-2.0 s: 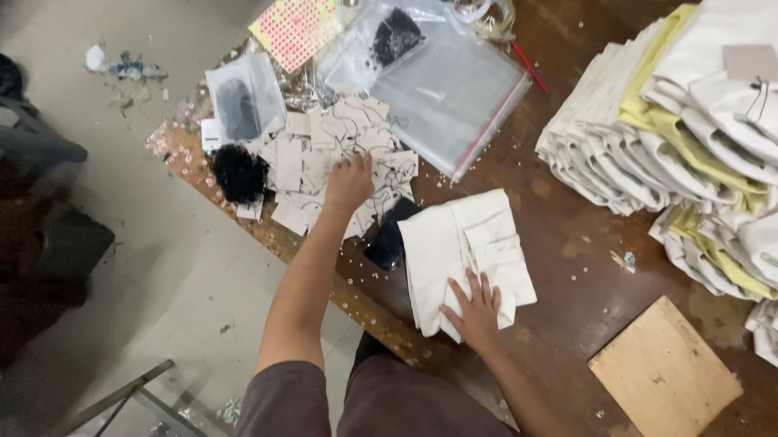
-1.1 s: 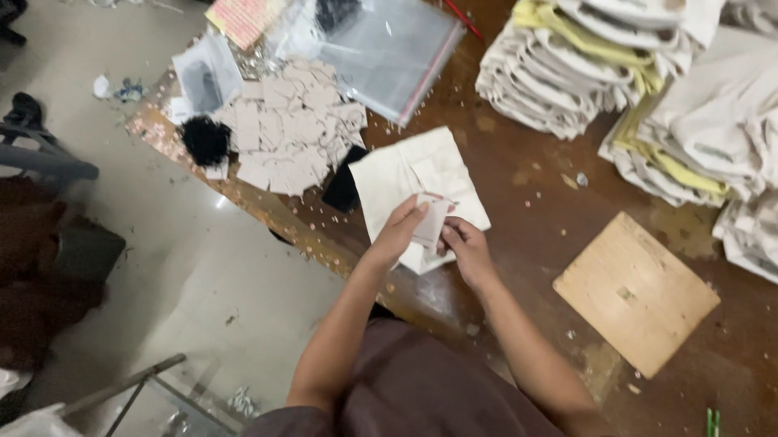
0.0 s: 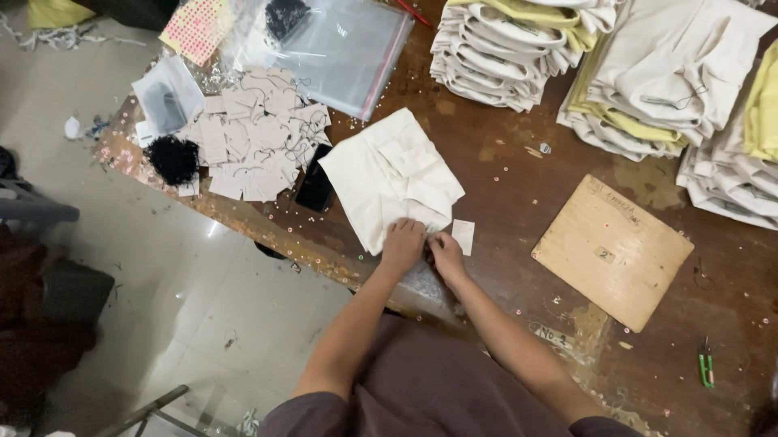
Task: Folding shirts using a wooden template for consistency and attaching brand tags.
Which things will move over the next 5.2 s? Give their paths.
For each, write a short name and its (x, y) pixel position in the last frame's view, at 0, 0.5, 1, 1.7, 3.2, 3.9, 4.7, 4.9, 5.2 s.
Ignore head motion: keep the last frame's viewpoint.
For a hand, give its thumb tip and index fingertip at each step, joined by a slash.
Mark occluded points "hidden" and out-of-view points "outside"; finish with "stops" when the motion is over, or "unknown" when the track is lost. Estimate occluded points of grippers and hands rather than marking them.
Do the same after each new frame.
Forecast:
white collared shirt: (391, 180) (391, 180) (391, 180) (391, 180) (391, 180) (392, 187) outside outside outside
beige brand tag with black string: (463, 237) (457, 245) (450, 254) (429, 259) hidden (400, 207) outside outside outside
left hand: (424, 234)/(419, 233) (424, 240)/(425, 239) (402, 217)/(404, 220) (424, 243)/(427, 213) (413, 237)/(415, 227) (391, 226)/(361, 234) outside outside outside
right hand: (432, 237)/(429, 240) (424, 255)/(421, 244) (430, 270)/(423, 263) (440, 244)/(436, 241) (430, 262)/(439, 257) (421, 178)/(435, 171) unknown

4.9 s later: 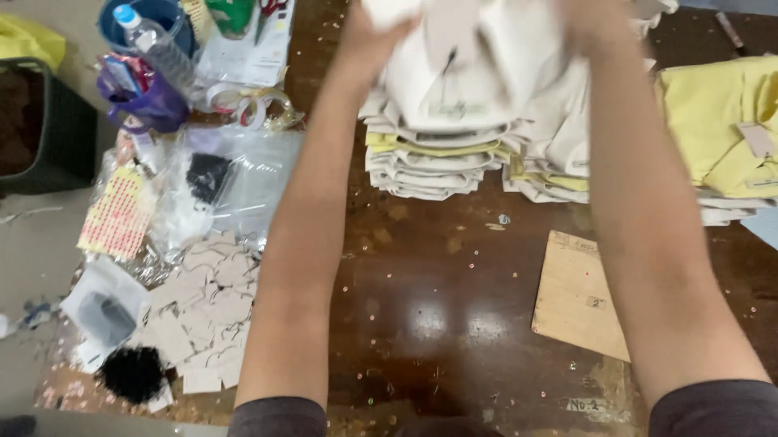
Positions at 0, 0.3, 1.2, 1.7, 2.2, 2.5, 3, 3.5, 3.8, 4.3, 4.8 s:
white collared shirt: (468, 51) (459, 55) hidden hidden hidden hidden hidden hidden hidden hidden (419, 105)
beige brand tag with black string: (450, 27) (433, 55) hidden hidden hidden hidden hidden hidden hidden hidden hidden
white collared shirt: hidden hidden outside outside outside outside outside outside (590, 434) (490, 327) (512, 303)
left hand: (410, 43)/(375, 16) (399, 76)/(373, 66) outside outside outside outside outside outside outside/(428, 436) (399, 323)/(392, 302) (434, 249)/(427, 231)
right hand: (518, 9)/(537, 16) (525, 41)/(540, 38) outside outside outside outside outside outside (531, 261)/(534, 256) (543, 328)/(560, 311) (581, 266)/(587, 248)

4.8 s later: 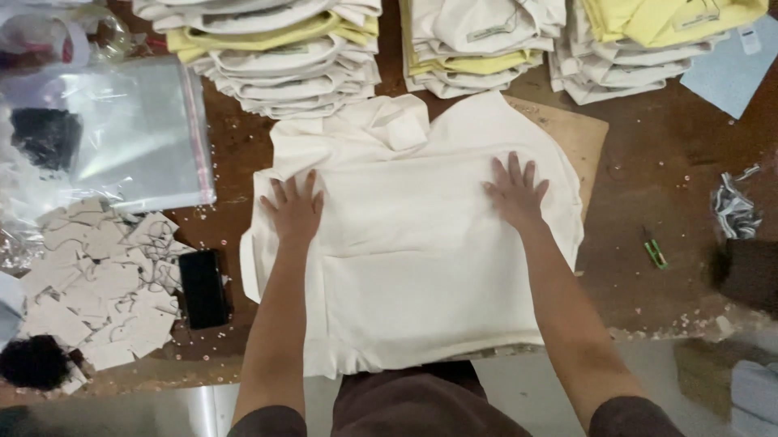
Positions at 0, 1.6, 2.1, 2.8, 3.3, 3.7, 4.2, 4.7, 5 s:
white collared shirt: (416, 237) (431, 233) (431, 233) (431, 233) (431, 233) (431, 233) (433, 217) (431, 208) (422, 210)
wooden folding template board: (571, 140) (571, 140) (591, 134) (375, 234) (322, 251) (306, 244) stops
left hand: (321, 193)/(313, 173) (405, 243)/(399, 217) (458, 221)/(458, 191) (237, 351)/(244, 330) (242, 331)/(236, 321) (319, 390)/(310, 371) (292, 341)/(277, 314) (287, 374)/(270, 365) (260, 342)/(284, 311)
right hand: (487, 182)/(496, 161) (587, 210)/(597, 206) (617, 176)/(627, 183) (435, 255)/(441, 246) (388, 337)/(391, 312) (520, 374)/(498, 369) (530, 322)/(524, 309) (459, 313)/(483, 295) (343, 309)/(350, 277)

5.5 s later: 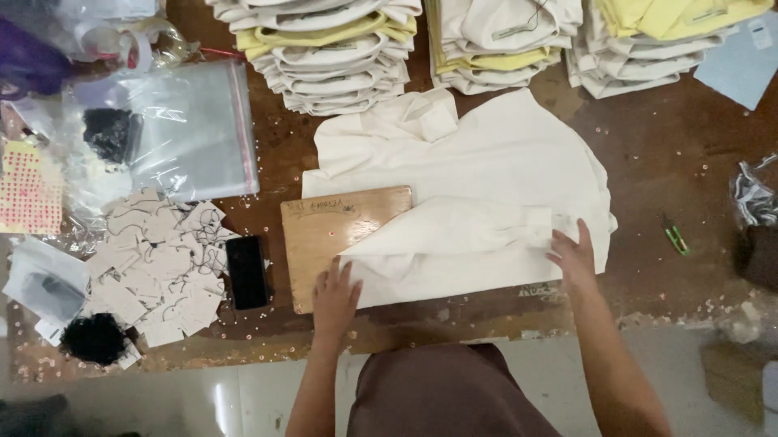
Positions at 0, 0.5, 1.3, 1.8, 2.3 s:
white collared shirt: (459, 206) (446, 217) (461, 231) stops
left hand: (361, 284)/(350, 267) (348, 153)/(327, 157) (357, 271)/(351, 246) (380, 265)/(370, 248) (428, 254)/(426, 249)
right hand: (555, 242)/(581, 222) (503, 116)/(493, 97) (411, 144)/(425, 147) (453, 279)/(461, 254) (465, 287)/(489, 252)

